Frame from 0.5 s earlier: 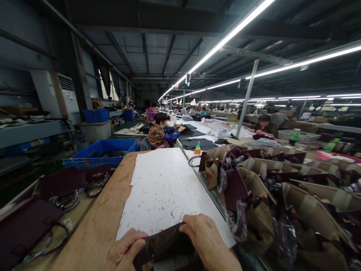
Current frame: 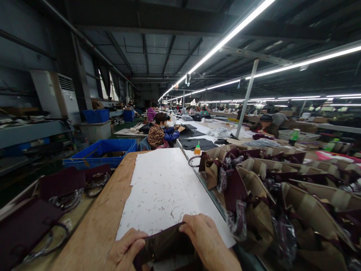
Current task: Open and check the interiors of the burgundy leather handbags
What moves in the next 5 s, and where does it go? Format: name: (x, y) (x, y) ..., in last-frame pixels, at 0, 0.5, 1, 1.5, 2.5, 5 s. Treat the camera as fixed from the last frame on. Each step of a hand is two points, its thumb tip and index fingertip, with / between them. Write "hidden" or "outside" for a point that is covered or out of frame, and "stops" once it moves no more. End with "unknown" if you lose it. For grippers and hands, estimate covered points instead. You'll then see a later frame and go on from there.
burgundy leather handbag with tan lining: (168, 252) (168, 252) (167, 253) (167, 253) (168, 267) (157, 250)
right hand: (186, 226)/(186, 236) (186, 225)/(186, 235) (186, 226)/(186, 236) (186, 225)/(186, 235) (179, 225)/(179, 214) (183, 235)/(184, 214)

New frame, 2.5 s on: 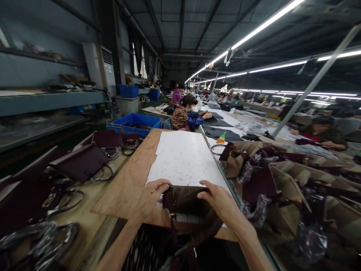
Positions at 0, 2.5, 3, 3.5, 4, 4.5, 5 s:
burgundy leather handbag with tan lining: (189, 217) (181, 203) (181, 199) (181, 196) (179, 195) (178, 197) (176, 199)
left hand: (167, 185)/(171, 187) (170, 177)/(176, 172) (171, 177)/(182, 178) (170, 178)/(182, 177) (169, 179)/(181, 177) (167, 181)/(181, 179) (168, 179)/(176, 175)
right hand: (201, 193)/(201, 186) (203, 201)/(206, 187) (208, 185)/(205, 187) (206, 178)/(204, 183) (204, 175)/(201, 176) (196, 174)/(195, 176) (185, 174)/(187, 175)

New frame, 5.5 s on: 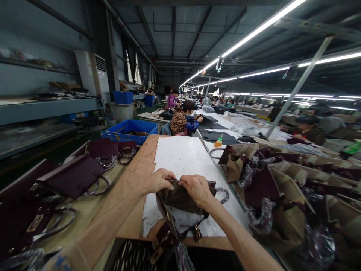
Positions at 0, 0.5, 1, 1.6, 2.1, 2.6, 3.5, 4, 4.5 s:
burgundy leather handbag with tan lining: (182, 212) (183, 209) (186, 215) (199, 224) (197, 220) (194, 215) (189, 207) stops
left hand: (174, 190)/(178, 187) (178, 181)/(176, 187) (179, 182)/(177, 186) (208, 178)/(208, 168) (181, 207)/(182, 198) (167, 194)/(174, 187) (169, 182)/(172, 177) (169, 181)/(172, 181) (170, 187)/(174, 187)
right hand: (181, 181)/(185, 186) (202, 183)/(205, 189) (211, 193)/(214, 202) (228, 232)/(227, 228) (202, 191)/(201, 178) (205, 189)/(201, 191) (203, 182)/(207, 188) (203, 182)/(205, 187) (202, 181)/(205, 186)

